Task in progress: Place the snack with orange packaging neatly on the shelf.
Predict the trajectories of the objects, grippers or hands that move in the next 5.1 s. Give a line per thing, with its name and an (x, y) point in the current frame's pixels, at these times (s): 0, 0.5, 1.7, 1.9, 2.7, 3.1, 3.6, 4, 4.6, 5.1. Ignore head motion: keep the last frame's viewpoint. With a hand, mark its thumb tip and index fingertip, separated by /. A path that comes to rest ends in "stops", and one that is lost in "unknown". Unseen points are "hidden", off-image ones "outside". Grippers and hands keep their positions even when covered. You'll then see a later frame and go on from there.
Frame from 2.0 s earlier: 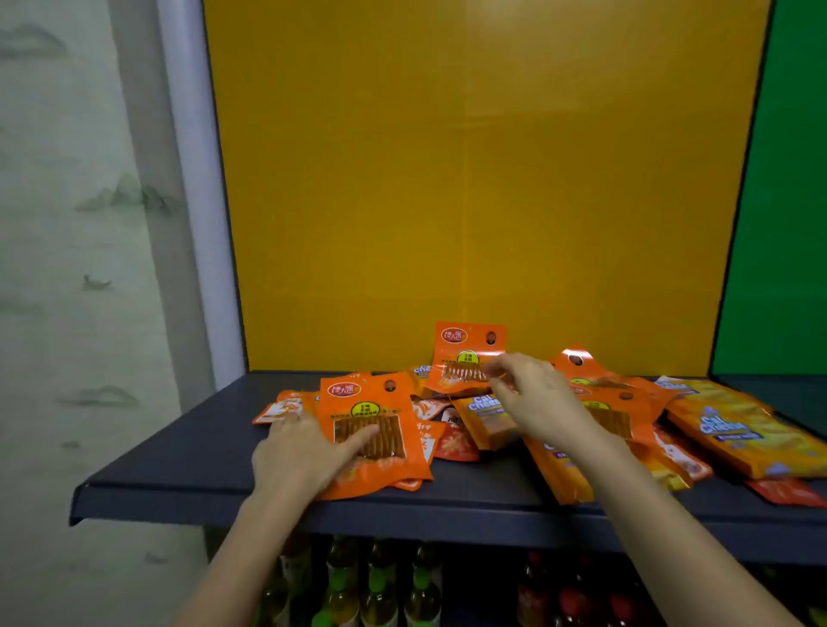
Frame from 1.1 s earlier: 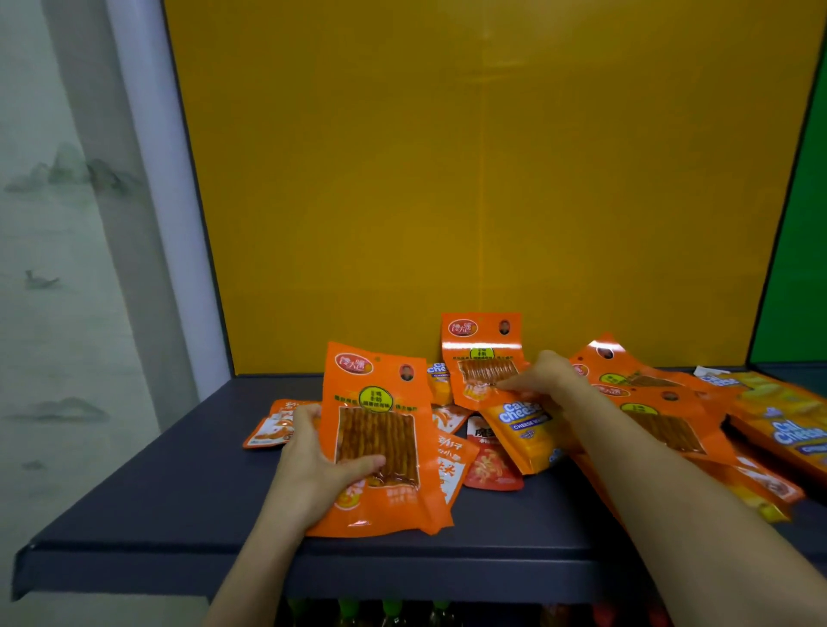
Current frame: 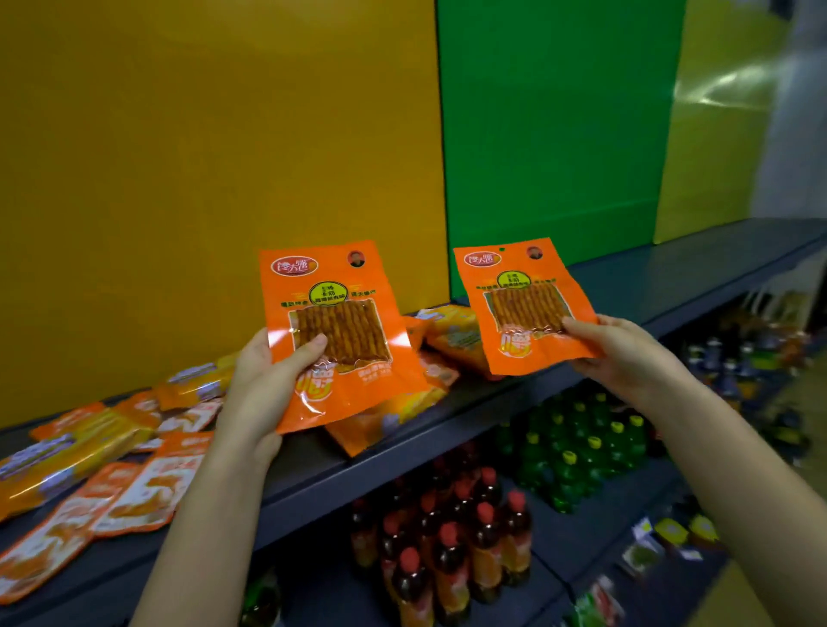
orange spicy stick snack pouch: (339, 332) (562, 327) (513, 301) (511, 301) (506, 292) stops
orange spicy stick snack pouch: (527, 306) (730, 289) (596, 290) (591, 294) (565, 313) stops
orange spicy stick snack pouch: (382, 356) (382, 356) (382, 356) (382, 356) (382, 356) (382, 356) (382, 356) (376, 364) (336, 344) (355, 285)
orange spicy stick snack pouch: (352, 332) (352, 332) (352, 332) (352, 332) (352, 332) (352, 332) (352, 332) (366, 331) (368, 340) (444, 258)
left hand: (327, 331)/(314, 313) (564, 328)/(574, 317) (536, 298)/(519, 296) (530, 294)/(506, 293) (528, 310)/(517, 307) (465, 339)/(449, 342) (386, 333)/(338, 359) (386, 359)/(323, 363) (328, 335)/(307, 332) (328, 290)/(324, 280)
right hand: (558, 318)/(557, 317) (770, 300)/(765, 301) (631, 278)/(622, 276) (626, 281)/(623, 275) (608, 286)/(595, 275) (552, 294)/(538, 294) (439, 291)/(429, 292) (406, 305)/(404, 298) (390, 311)/(393, 305) (475, 239)/(475, 242)

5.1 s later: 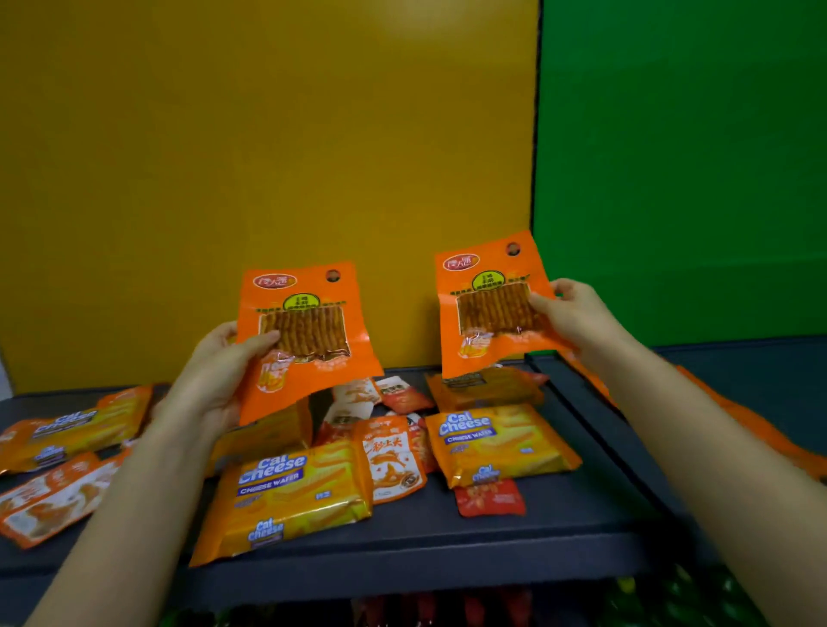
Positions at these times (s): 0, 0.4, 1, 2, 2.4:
orange spicy stick snack pouch: (305, 335) (529, 316) outside (819, 367) outside
orange spicy stick snack pouch: (495, 308) (711, 311) outside outside outside
left hand: (281, 334)/(277, 323) (492, 316)/(498, 302) (797, 344)/(770, 337) (791, 357)/(778, 359) (789, 338)/(772, 335)
right hand: (525, 292)/(524, 296) (757, 305)/(740, 301) outside outside outside

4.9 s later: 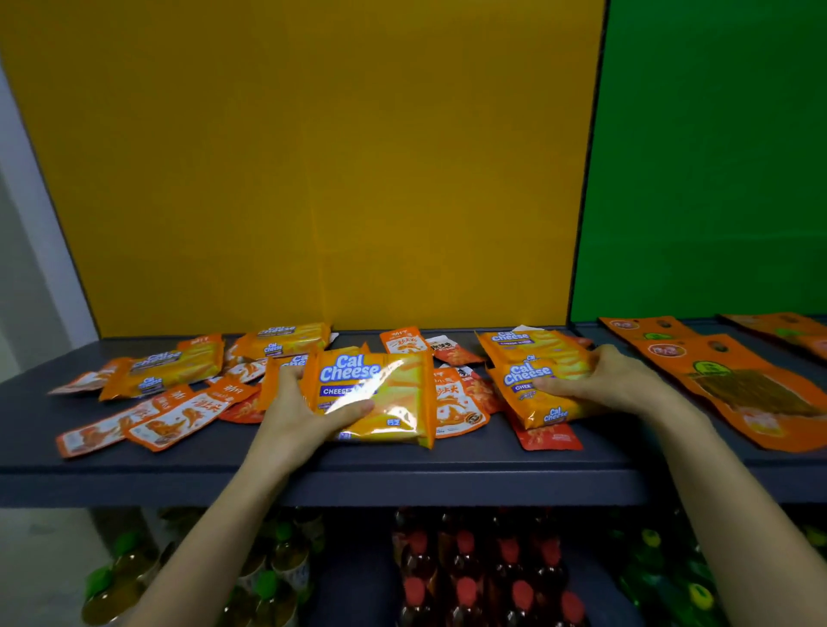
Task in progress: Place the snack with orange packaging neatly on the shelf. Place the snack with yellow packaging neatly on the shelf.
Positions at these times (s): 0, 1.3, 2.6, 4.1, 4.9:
yellow Cal Cheese wafer pack: (368, 394) outside outside outside outside
yellow Cal Cheese wafer pack: (549, 389) outside outside outside outside
left hand: (371, 398)/(322, 364) outside outside outside outside
right hand: (532, 378)/(590, 356) outside outside outside outside

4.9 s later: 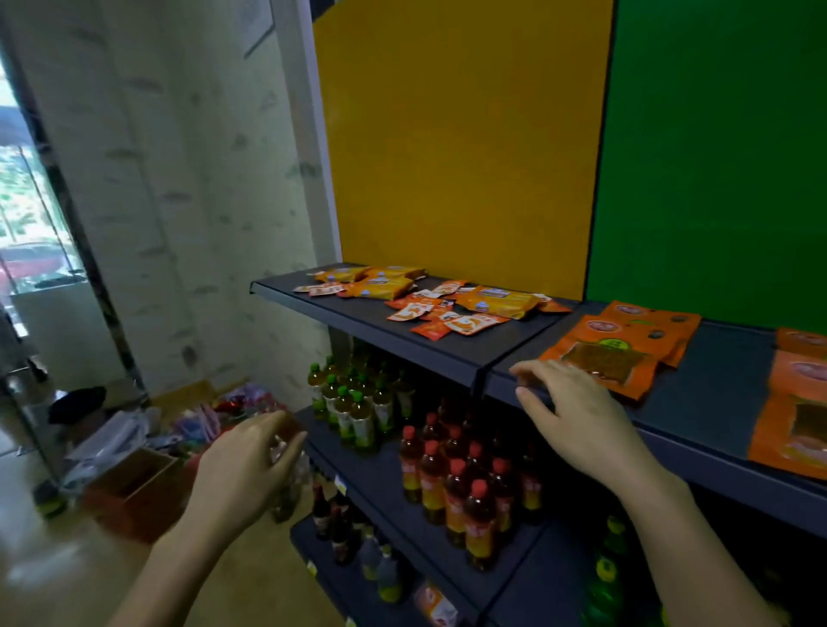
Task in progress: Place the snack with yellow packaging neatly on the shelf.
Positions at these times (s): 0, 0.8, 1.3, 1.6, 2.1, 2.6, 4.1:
yellow Cal Cheese wafer pack: (377, 287) (377, 287) (377, 287) (382, 288) (383, 280) (405, 253) outside
yellow Cal Cheese wafer pack: (498, 301) (498, 301) (498, 301) (497, 301) (494, 299) (478, 273) hidden
left hand: (308, 432)/(300, 429) (314, 313)/(313, 315) (362, 276)/(354, 276) (375, 280)/(362, 284) (376, 277)/(373, 270) (392, 250)/(395, 249) outside
right hand: (515, 379)/(503, 357) (445, 299)/(451, 296) (489, 295)/(527, 294) (477, 287)/(532, 295) (480, 291)/(518, 299) (485, 269)/(482, 278) unknown

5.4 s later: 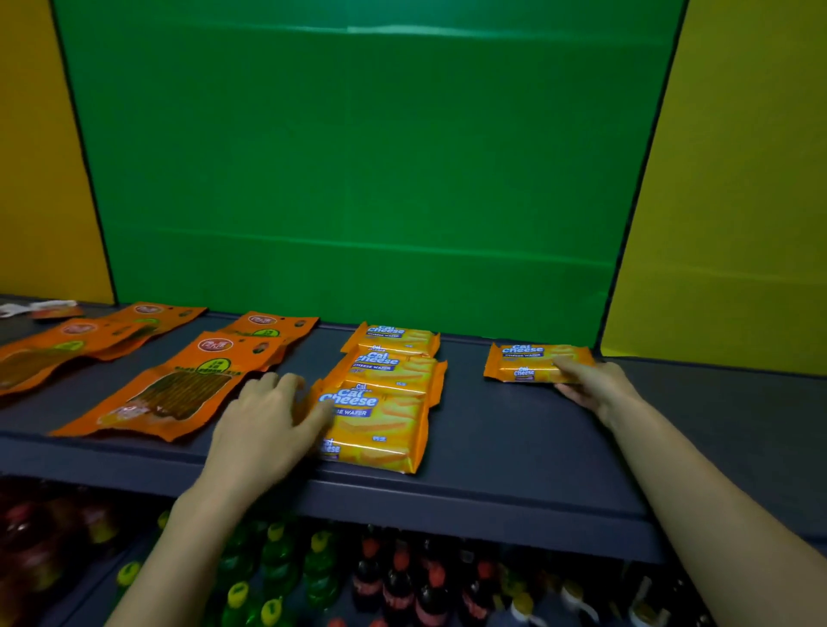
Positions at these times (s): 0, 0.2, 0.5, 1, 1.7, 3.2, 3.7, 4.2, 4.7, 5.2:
left hand: (331, 391)/(307, 371) (328, 372)/(307, 351) (293, 374)/(273, 358) (23, 403)/(11, 389) outside outside outside outside outside outside
right hand: (552, 361)/(555, 366) (556, 354)/(573, 374) (558, 355)/(600, 353) (288, 357)/(284, 344) outside outside outside outside outside outside

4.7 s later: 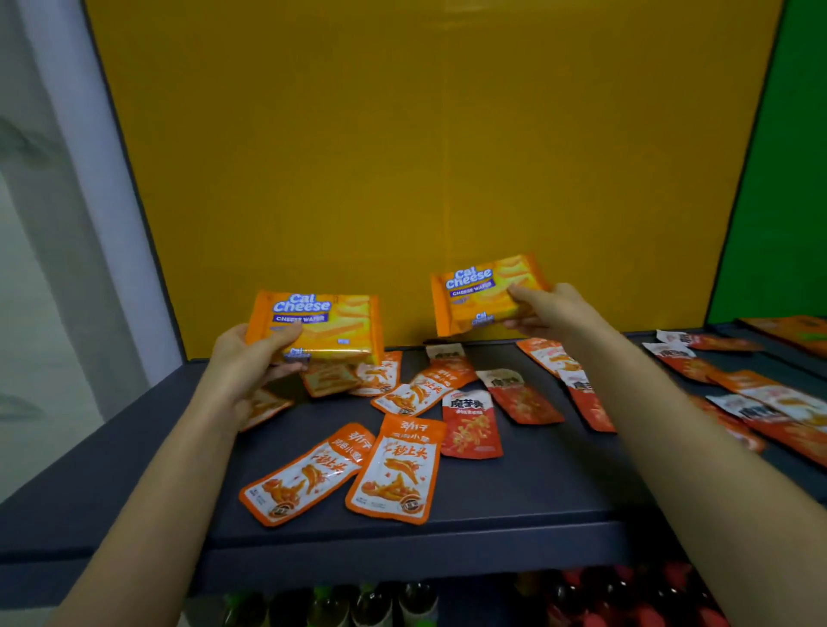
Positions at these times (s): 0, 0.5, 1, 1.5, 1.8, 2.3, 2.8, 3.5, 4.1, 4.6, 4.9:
yellow Cal Cheese wafer pack: (317, 326) (653, 298) outside outside outside outside outside outside outside hidden hidden
yellow Cal Cheese wafer pack: (488, 295) outside outside outside outside outside outside outside outside hidden hidden
left hand: (300, 322)/(290, 318) (618, 295)/(615, 293) outside outside outside outside outside outside outside outside unknown
right hand: (507, 290)/(509, 298) outside outside outside outside outside outside outside outside outside outside

